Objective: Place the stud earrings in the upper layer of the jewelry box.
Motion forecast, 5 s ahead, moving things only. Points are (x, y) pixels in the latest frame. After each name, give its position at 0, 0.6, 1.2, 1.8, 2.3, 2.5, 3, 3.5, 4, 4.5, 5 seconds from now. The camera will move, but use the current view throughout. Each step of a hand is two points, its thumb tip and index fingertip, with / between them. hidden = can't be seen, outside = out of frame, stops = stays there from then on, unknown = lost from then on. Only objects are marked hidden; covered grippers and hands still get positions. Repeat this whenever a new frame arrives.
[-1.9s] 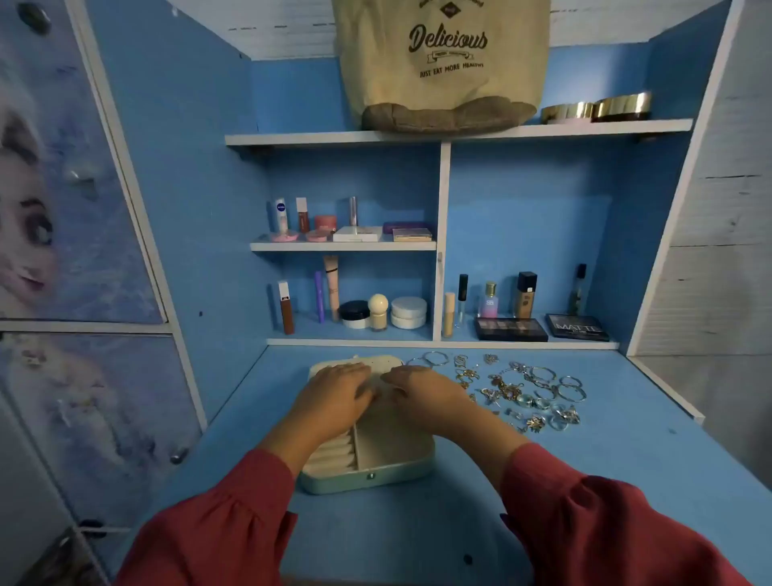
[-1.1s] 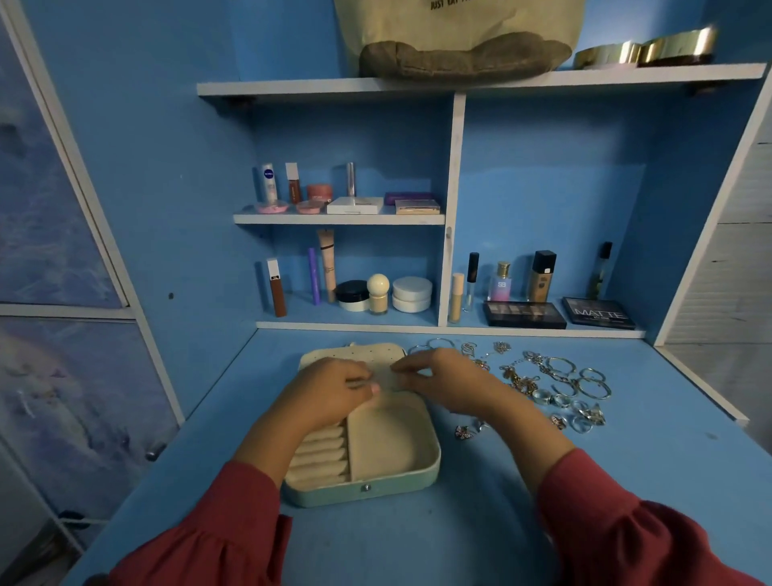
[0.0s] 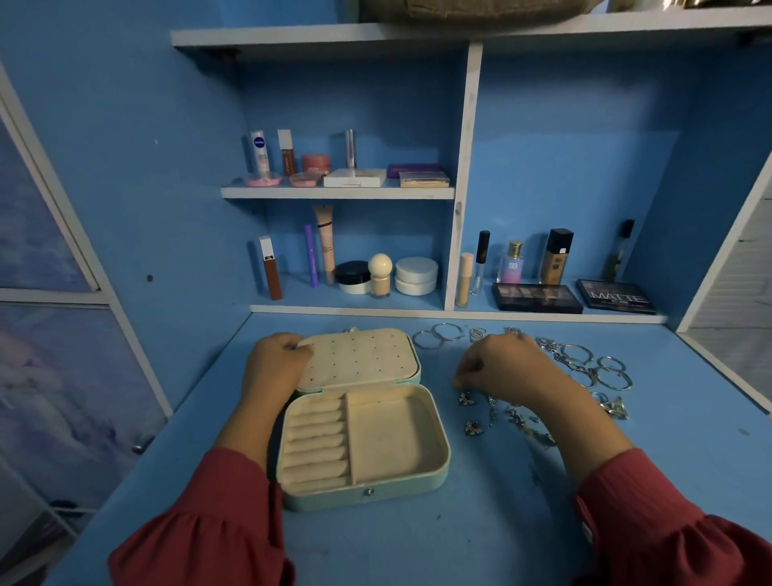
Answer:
mint green jewelry box: (361, 420) (362, 408) (352, 407) (351, 408) (351, 408) (351, 408) (350, 408) (362, 405) (360, 401) (364, 381) (375, 380)
green and gold stud earring: (457, 384) (401, 347) (306, 321) (310, 318) (308, 324) (308, 324) (309, 321) (311, 318) (308, 320) (308, 322) (324, 351)
left hand: (308, 350)/(313, 351) (299, 328)/(298, 313) (298, 318)/(303, 305) (297, 318)/(308, 303) (297, 317)/(308, 302) (297, 317)/(308, 303) (306, 317)/(311, 305) (310, 319)/(310, 305) (306, 317)/(304, 312) (296, 320)/(301, 317) (319, 346)/(327, 347)
right hand: (449, 374)/(456, 375) (407, 344)/(397, 337) (312, 314)/(322, 302) (316, 311)/(310, 298) (319, 314)/(318, 293) (319, 311)/(317, 291) (316, 309)/(320, 305) (370, 297)/(380, 275) (407, 329)/(410, 324) (409, 331)/(404, 309) (424, 334)/(417, 326)

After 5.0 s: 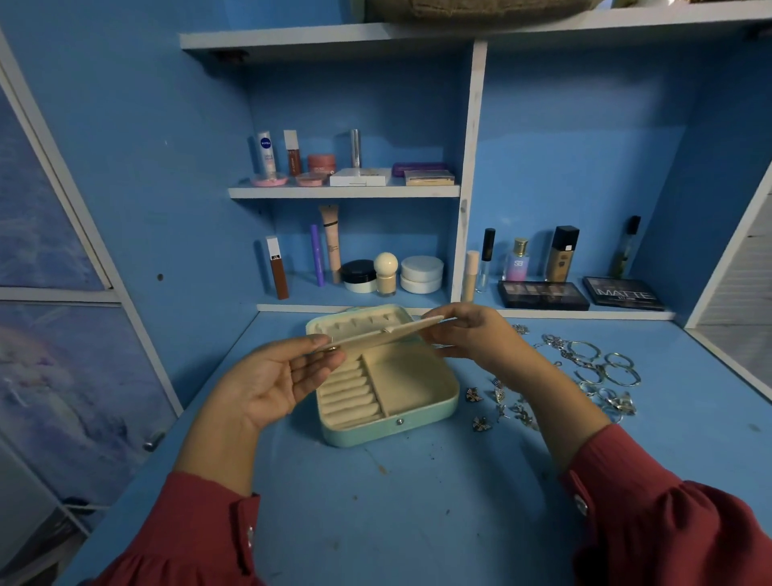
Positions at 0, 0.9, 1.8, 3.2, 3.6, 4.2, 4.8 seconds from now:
mint green jewelry box: (382, 377) (384, 377) (384, 377) (371, 385) (371, 386) (370, 386) (379, 386)
left hand: (326, 343)/(335, 344) (341, 395)/(340, 379) (334, 385)/(338, 378) (330, 382)/(328, 369) (329, 382)/(324, 368) stops
right hand: (430, 331)/(424, 323) (513, 406)/(514, 401) (517, 409)/(526, 405) (334, 359)/(334, 362) (338, 356)/(341, 360) (339, 358)/(340, 361) (335, 372)/(333, 368)

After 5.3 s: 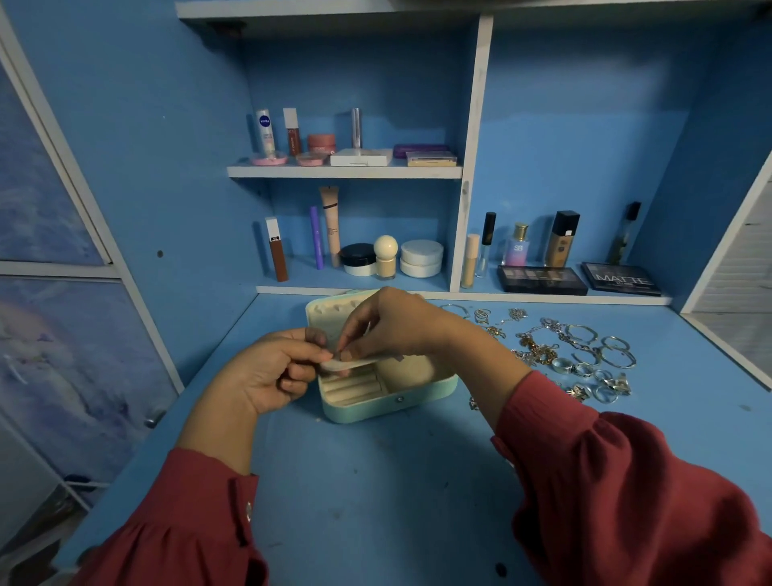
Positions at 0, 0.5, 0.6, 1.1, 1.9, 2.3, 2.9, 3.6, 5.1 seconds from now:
mint green jewelry box: (381, 364) (382, 363) (381, 363) (380, 364) (382, 363) (381, 364) (381, 364) (383, 359) (377, 341)
left hand: (331, 362)/(321, 342) (329, 363)/(323, 344) (327, 362)/(322, 344) (326, 361)/(325, 346) (328, 362)/(323, 346) (327, 362)/(329, 346) (327, 362)/(333, 347) (319, 315)/(330, 323) (312, 314)/(314, 306)
right hand: (342, 352)/(336, 349) (341, 346)/(336, 346) (341, 344)/(335, 345) (339, 347)/(336, 347) (340, 347)/(335, 350) (341, 350)/(333, 353) (340, 347)/(334, 351) (443, 302)/(435, 305) (513, 364)/(511, 359)

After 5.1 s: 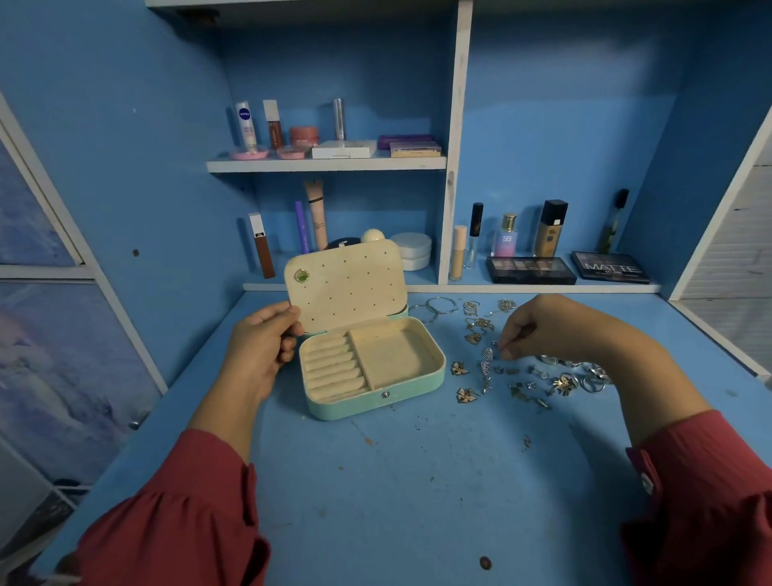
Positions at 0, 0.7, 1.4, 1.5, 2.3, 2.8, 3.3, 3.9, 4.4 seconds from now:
green and gold stud earring: (517, 391) (517, 391) (517, 391) (517, 391) (517, 391) (517, 391) (517, 391) (521, 390) (506, 373)
right hand: (500, 356)/(498, 350) (480, 346)/(482, 346) (473, 340)/(476, 345) (481, 325)/(478, 335) (504, 310)/(502, 316) (499, 327)/(500, 332) (511, 387)/(516, 378) (520, 391)/(533, 388) (506, 373)/(506, 373)

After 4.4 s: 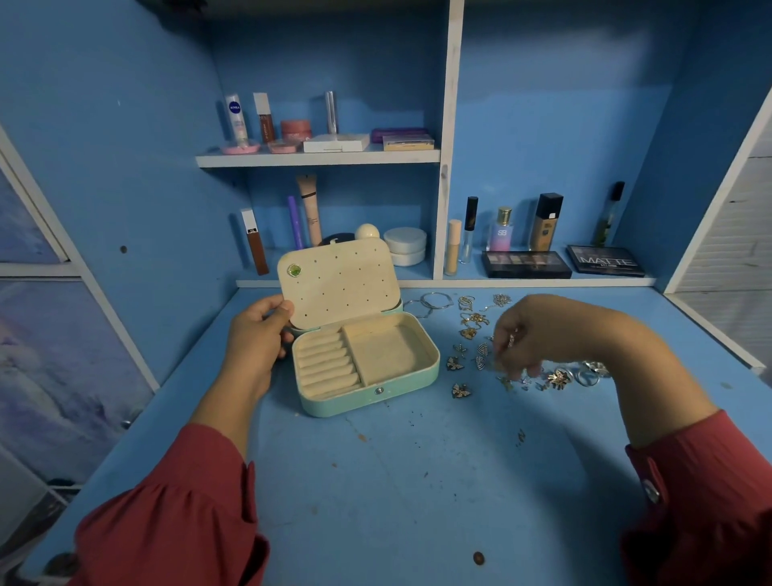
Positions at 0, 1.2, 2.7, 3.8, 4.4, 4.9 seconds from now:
mint green jewelry box: (358, 332) (352, 334) (351, 334) (359, 347) stops
green and gold stud earring: (294, 271) (294, 271) (294, 271) (308, 319) hidden hidden
green and gold stud earring: (501, 367) (303, 294) (302, 289) hidden hidden hidden
left hand: (286, 303)/(289, 295) (288, 296)/(294, 289) (287, 293)/(294, 291) (302, 320)/(307, 316) (299, 345)/(311, 334) (300, 345)/(310, 334)
right hand: (500, 367)/(500, 367) (303, 300)/(319, 267) (309, 286)/(307, 284) (470, 348)/(465, 346) (490, 376)/(497, 375) (459, 328)/(458, 323)

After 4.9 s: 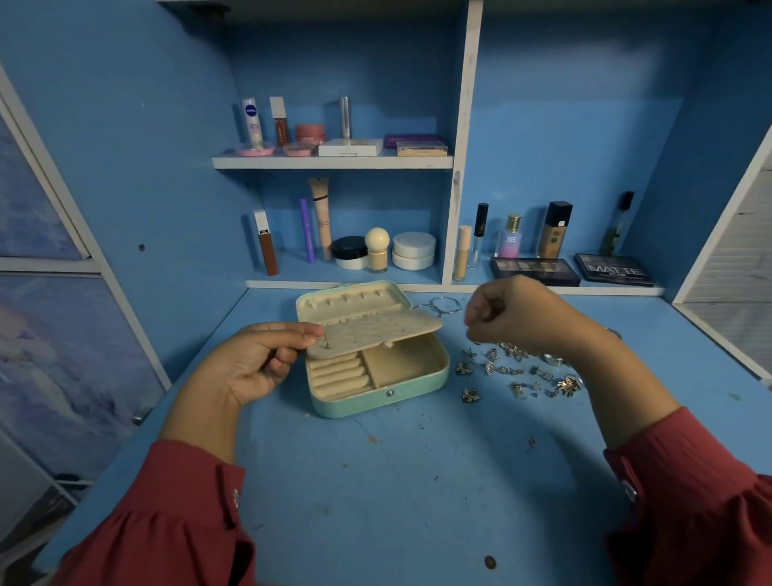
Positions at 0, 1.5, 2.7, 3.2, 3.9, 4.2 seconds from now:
right hand: (470, 333)/(469, 328) (326, 335)/(312, 331) (327, 332)/(324, 335) stops

